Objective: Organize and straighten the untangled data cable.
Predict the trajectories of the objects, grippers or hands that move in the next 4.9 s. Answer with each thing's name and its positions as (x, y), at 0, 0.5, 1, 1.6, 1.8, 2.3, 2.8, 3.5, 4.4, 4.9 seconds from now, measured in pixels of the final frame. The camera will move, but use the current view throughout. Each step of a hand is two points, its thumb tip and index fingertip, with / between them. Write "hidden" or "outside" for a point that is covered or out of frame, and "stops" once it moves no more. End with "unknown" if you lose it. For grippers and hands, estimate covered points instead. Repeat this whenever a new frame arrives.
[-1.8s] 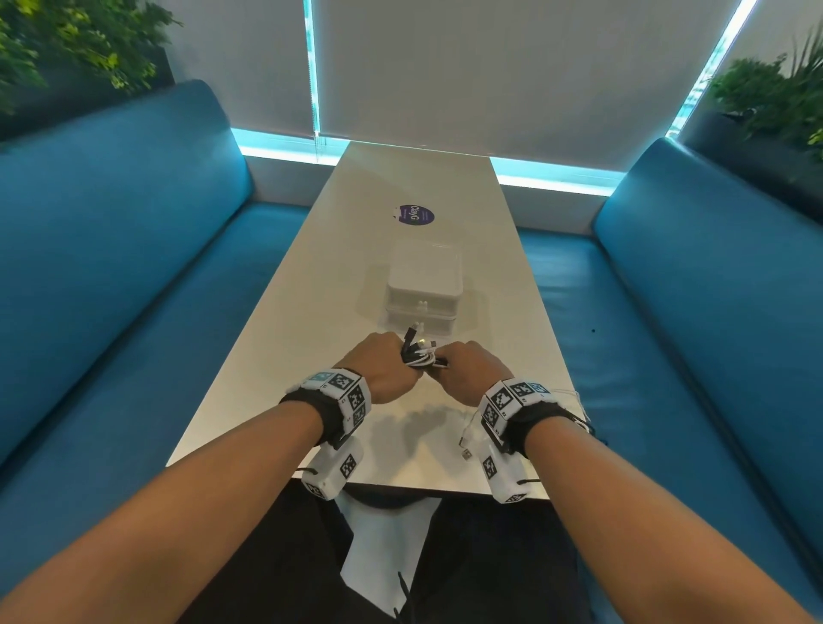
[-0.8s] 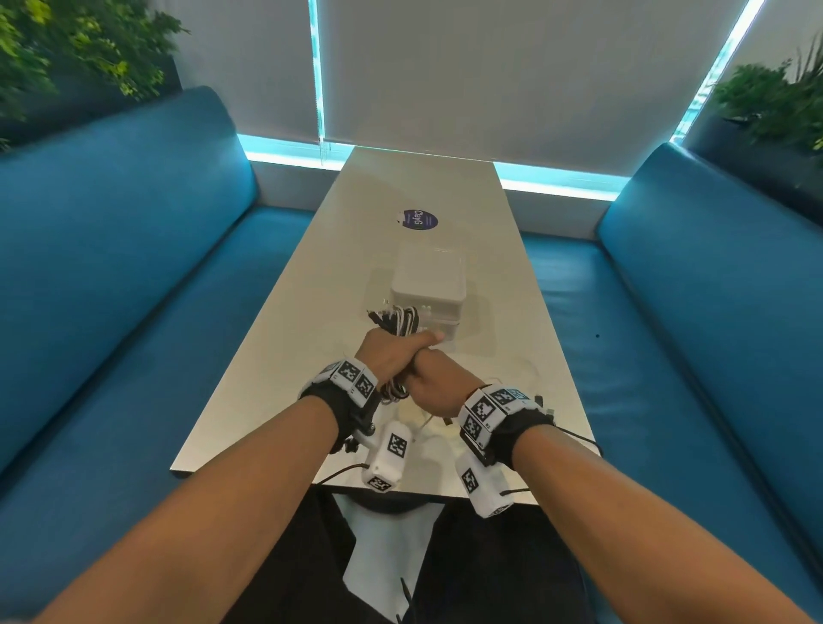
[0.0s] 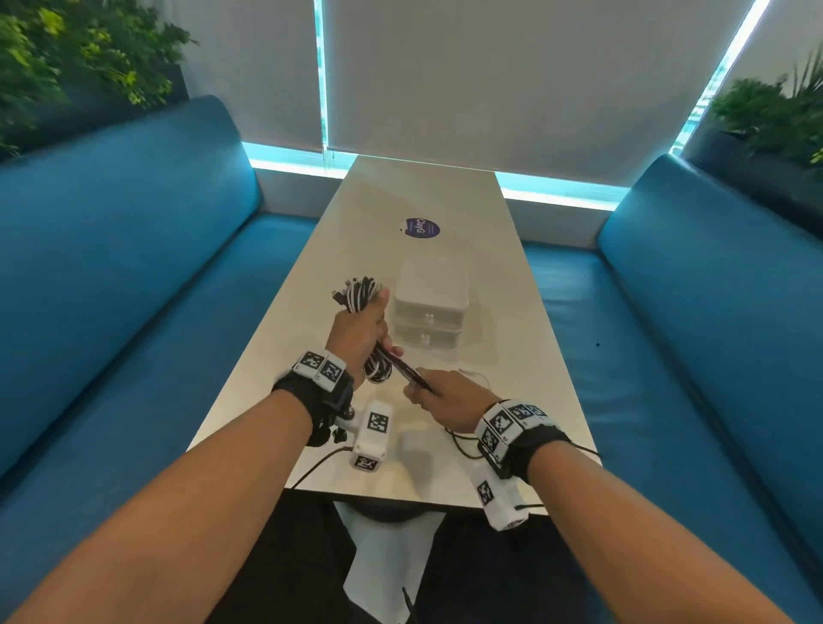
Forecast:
bundle of black and white data cables: (366, 324) (414, 368) (410, 380) (402, 365) (400, 356) (394, 329) (381, 337) (400, 354) (406, 359) (409, 363)
left hand: (391, 291)/(382, 321) (445, 392)/(420, 382) (402, 412)/(396, 392) (406, 388)/(390, 386) (404, 378)/(388, 373) (411, 350)/(399, 348) (420, 337)/(396, 356) (430, 357)/(422, 361) (424, 371)/(413, 378) (418, 384)/(410, 384)
right hand: (405, 387)/(417, 401) (419, 398)/(423, 396) (419, 415)/(424, 390) (468, 410)/(479, 404) (456, 400)/(468, 386) (441, 370)/(435, 378) (434, 364)/(429, 378) (407, 376)/(411, 363) (429, 376)/(425, 379) (439, 378)/(436, 385)

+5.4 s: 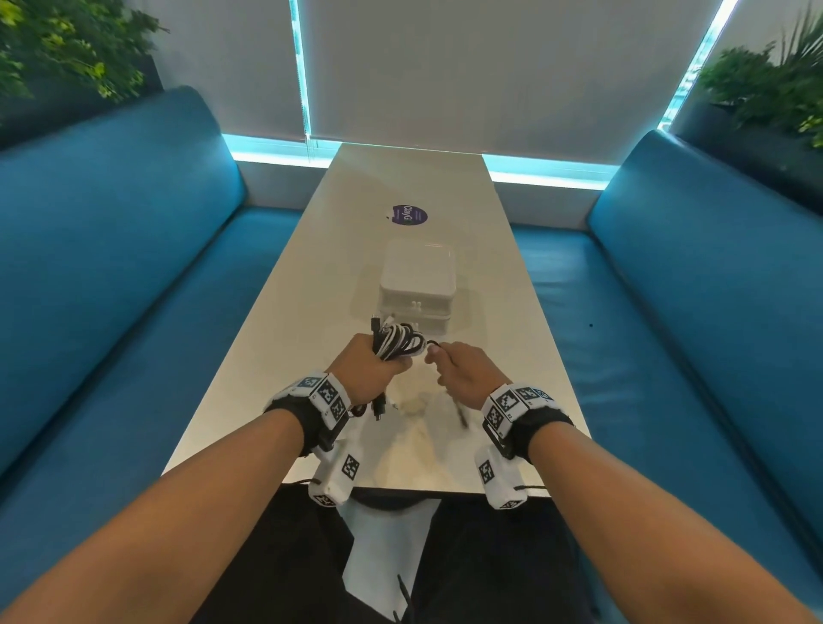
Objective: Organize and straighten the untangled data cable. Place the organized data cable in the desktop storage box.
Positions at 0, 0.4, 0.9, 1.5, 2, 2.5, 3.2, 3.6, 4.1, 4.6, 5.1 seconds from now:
bundle of black and white data cables: (392, 347) (394, 361) (405, 381) (414, 395) (409, 369) (405, 367) (410, 370) (400, 346) (408, 334) (410, 346) (410, 344)
left hand: (408, 359)/(401, 370) (411, 378)/(410, 377) (391, 389)/(392, 376) (400, 395)/(412, 381) (393, 387)/(391, 381) (388, 382)/(391, 380) (391, 373)/(403, 357) (382, 350)/(389, 343) (384, 335)/(394, 329) (392, 352)/(397, 353) (392, 351)/(395, 356)
right hand: (432, 344)/(427, 365) (419, 352)/(412, 382) (403, 397)/(409, 338) (413, 421)/(406, 348) (413, 385)/(416, 373) (407, 387)/(412, 368) (409, 396)/(414, 383) (405, 358)/(414, 356) (410, 347)/(412, 341) (410, 354)/(417, 350) (411, 350)/(420, 347)

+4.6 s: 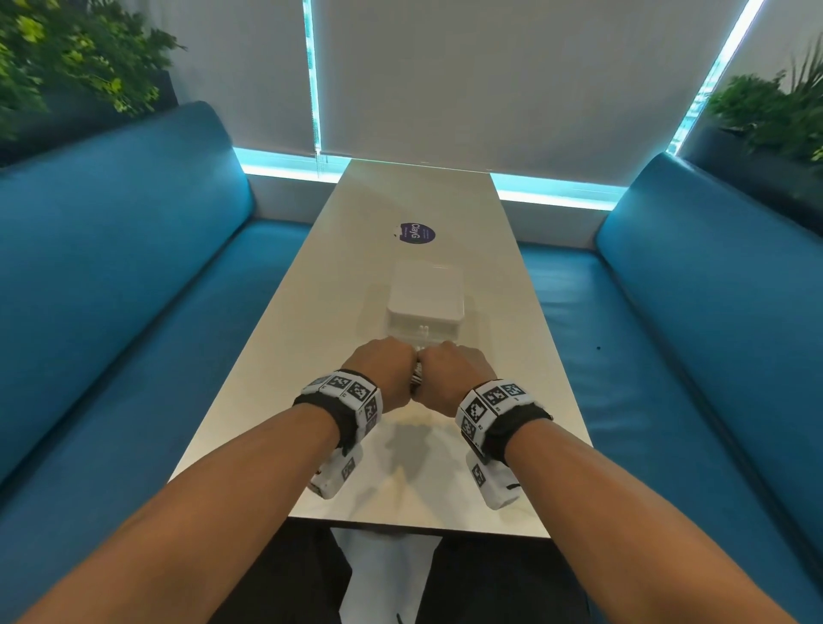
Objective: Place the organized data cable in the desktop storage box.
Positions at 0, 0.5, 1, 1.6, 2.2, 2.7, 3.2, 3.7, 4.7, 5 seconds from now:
bundle of black and white data cables: (417, 373) (417, 372) (422, 381) (437, 317) (439, 316) (441, 319) (436, 327) (432, 331) (426, 396) (419, 386)
clear plastic drawer: (421, 347) (421, 347) (421, 347) (421, 347) (429, 343) (430, 361) (426, 374) (419, 381) stops
left hand: (398, 379)/(403, 381) (399, 379)/(402, 384) (412, 395)/(412, 390) (412, 366)/(401, 362) (425, 347)/(421, 376) (420, 366)/(422, 378) (406, 359)/(380, 380) (390, 392)/(376, 393) (392, 379)/(405, 316) (395, 388)/(406, 315)
right hand: (417, 382)/(423, 378) (418, 378)/(427, 374) (429, 382)/(432, 379) (446, 336)/(437, 321) (442, 337)/(437, 329) (443, 342)/(441, 340) (436, 347)/(434, 337) (443, 353)/(437, 340) (449, 406)/(444, 396) (437, 401)/(447, 393)

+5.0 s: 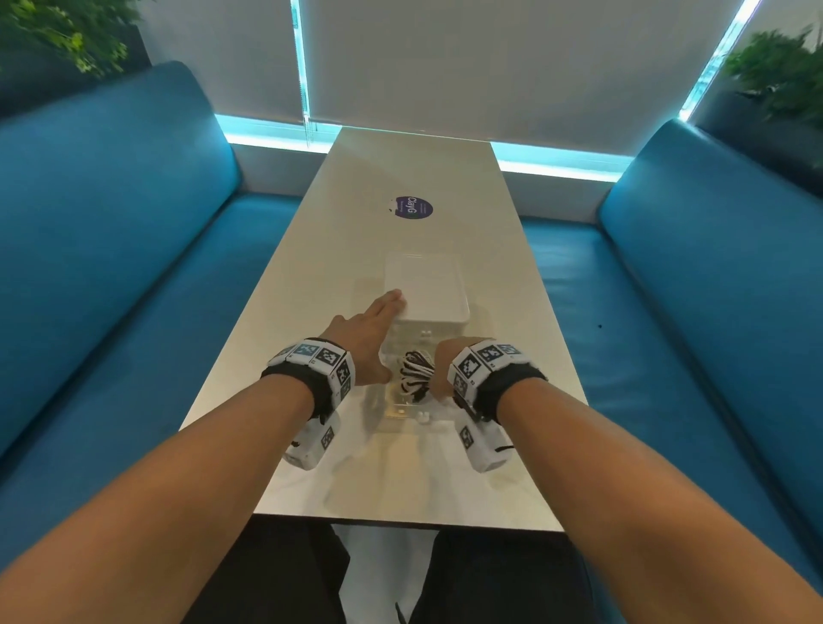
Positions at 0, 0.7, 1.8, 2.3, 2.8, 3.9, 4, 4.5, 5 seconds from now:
bundle of black and white data cables: (418, 374) (406, 361) (404, 355) (399, 357) (407, 365) (421, 369) (421, 370) (418, 365) (415, 363)
left hand: (392, 376)/(403, 298) (399, 380)/(403, 300) (402, 362)/(407, 302) (395, 388)/(407, 299) (401, 379)/(405, 295) (405, 358)/(404, 304) (406, 349)/(405, 300) (389, 318)/(403, 285) (394, 320)/(402, 296)
right hand: (437, 390)/(448, 382) (419, 377)/(423, 371) (412, 373)/(414, 370) (407, 367)/(415, 367) (416, 351)/(424, 347) (436, 361)/(435, 368) (437, 367)/(439, 369) (428, 363)/(459, 365) (413, 358)/(458, 358)

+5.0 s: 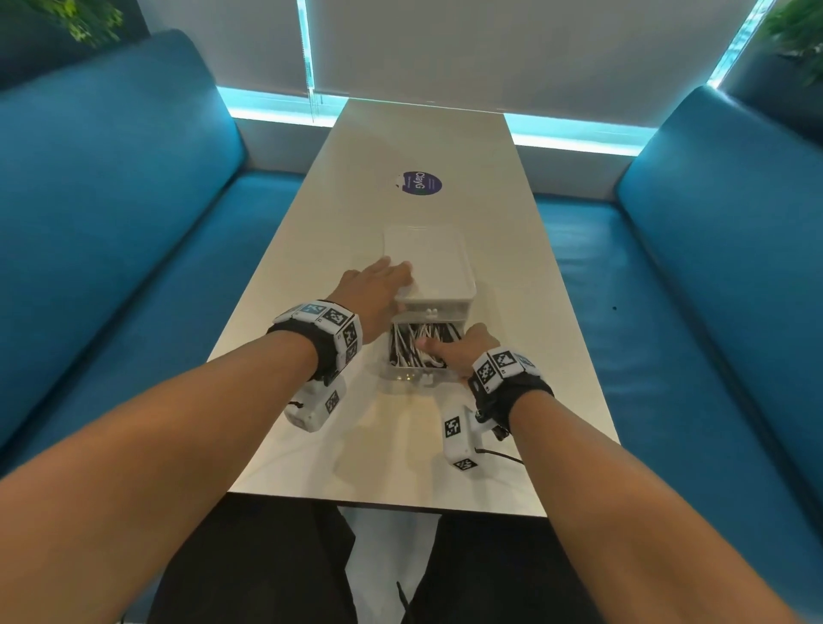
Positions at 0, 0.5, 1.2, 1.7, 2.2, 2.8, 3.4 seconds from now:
right hand: (418, 339)/(466, 340) (400, 340)/(467, 329) (432, 347)/(452, 355) (419, 335)/(436, 343) (435, 332)/(444, 345) (448, 340)/(462, 322) (448, 345)/(465, 327)

